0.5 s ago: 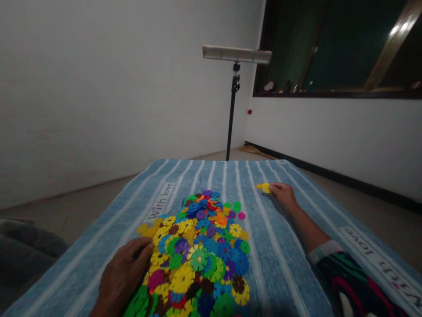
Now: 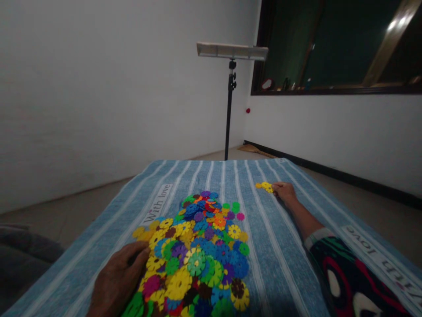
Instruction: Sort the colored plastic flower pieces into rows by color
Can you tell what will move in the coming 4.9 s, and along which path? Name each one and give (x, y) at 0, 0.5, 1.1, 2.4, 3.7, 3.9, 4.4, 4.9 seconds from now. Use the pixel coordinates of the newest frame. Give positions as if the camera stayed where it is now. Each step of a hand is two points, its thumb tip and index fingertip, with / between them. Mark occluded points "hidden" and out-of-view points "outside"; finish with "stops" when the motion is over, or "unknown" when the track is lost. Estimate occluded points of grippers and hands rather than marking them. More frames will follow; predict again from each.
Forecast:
small yellow flower piece: (225, 211) (225, 211) (225, 211) (225, 211) (231, 200) (256, 187) (260, 187) (261, 189)
right hand: (272, 186)/(270, 186) (272, 188)/(270, 187) (270, 191)/(269, 189) (272, 186)/(270, 185) (234, 198)/(232, 202) (258, 185)/(256, 187) (263, 186)/(260, 187) (253, 189)/(251, 190)

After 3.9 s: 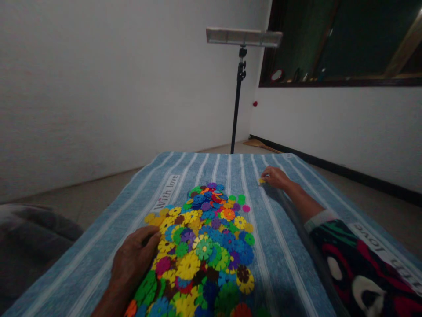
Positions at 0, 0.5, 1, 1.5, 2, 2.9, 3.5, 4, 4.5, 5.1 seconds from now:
right hand: (264, 178)/(261, 181) (269, 179)/(265, 180) (258, 182)/(256, 183) (233, 222)/(236, 226) (233, 246)/(233, 245) (237, 256)/(228, 245) (237, 247)/(232, 241) (239, 239)/(236, 237) (239, 239)/(233, 237) (239, 241)/(232, 230)

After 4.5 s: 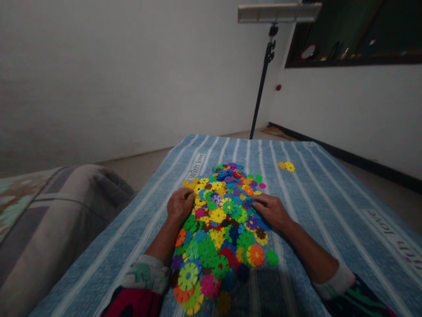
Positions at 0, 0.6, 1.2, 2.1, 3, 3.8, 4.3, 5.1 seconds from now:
right hand: (253, 203)/(248, 202) (253, 206)/(247, 197) (251, 208)/(246, 201) (249, 209)/(245, 205) (250, 209)/(245, 206) (213, 283)/(218, 276) (218, 276)/(222, 278) (215, 268)/(221, 280)

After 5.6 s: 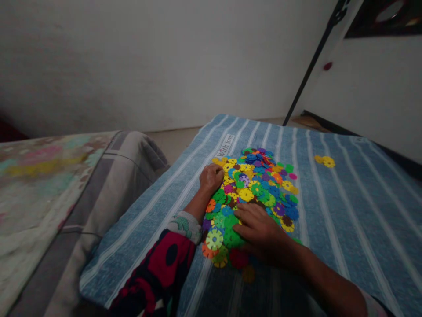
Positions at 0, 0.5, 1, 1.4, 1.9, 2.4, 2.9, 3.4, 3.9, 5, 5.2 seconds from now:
green flower piece: hidden hidden hidden hidden (234, 238) (235, 240) (233, 241) (232, 236) (251, 211) (255, 188) (255, 188)
right hand: (238, 245)/(234, 231) (237, 243)/(237, 242) (231, 249)/(226, 230) (232, 247)/(226, 226) (231, 249)/(232, 232) (233, 247)/(234, 236) (234, 242)/(234, 237) (235, 237)/(236, 243) (250, 211)/(250, 213) (256, 191)/(254, 188) (257, 191)/(254, 188)

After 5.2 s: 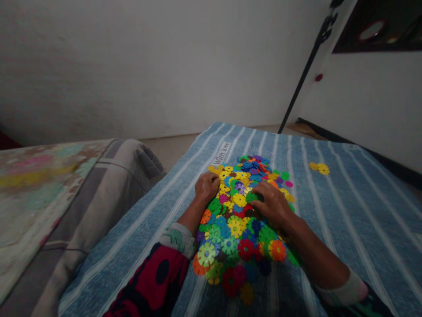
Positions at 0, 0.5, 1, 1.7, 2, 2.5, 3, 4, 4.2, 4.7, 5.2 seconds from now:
green flower piece: (252, 197) (269, 187) (298, 190) (294, 188) (292, 187) (298, 159) stops
left hand: (218, 180)/(220, 182) (217, 178)/(219, 180) (217, 176)/(218, 179) (216, 175)/(217, 178) (216, 174)/(216, 177) stops
right hand: (253, 200)/(251, 197) (269, 190)/(267, 184) (299, 192)/(299, 184) (296, 193)/(290, 193) (296, 194)/(290, 193) (302, 163)/(294, 160) stops

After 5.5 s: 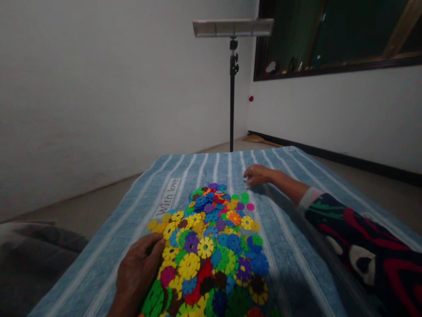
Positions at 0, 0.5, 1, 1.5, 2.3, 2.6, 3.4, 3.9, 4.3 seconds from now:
right hand: (249, 186)/(245, 181) (245, 204)/(241, 197) (246, 206)/(242, 199) (244, 208)/(240, 202) (250, 252)/(253, 245) (247, 241)/(253, 245) (250, 288)/(251, 284) (256, 304)/(246, 304) (254, 291)/(252, 280)

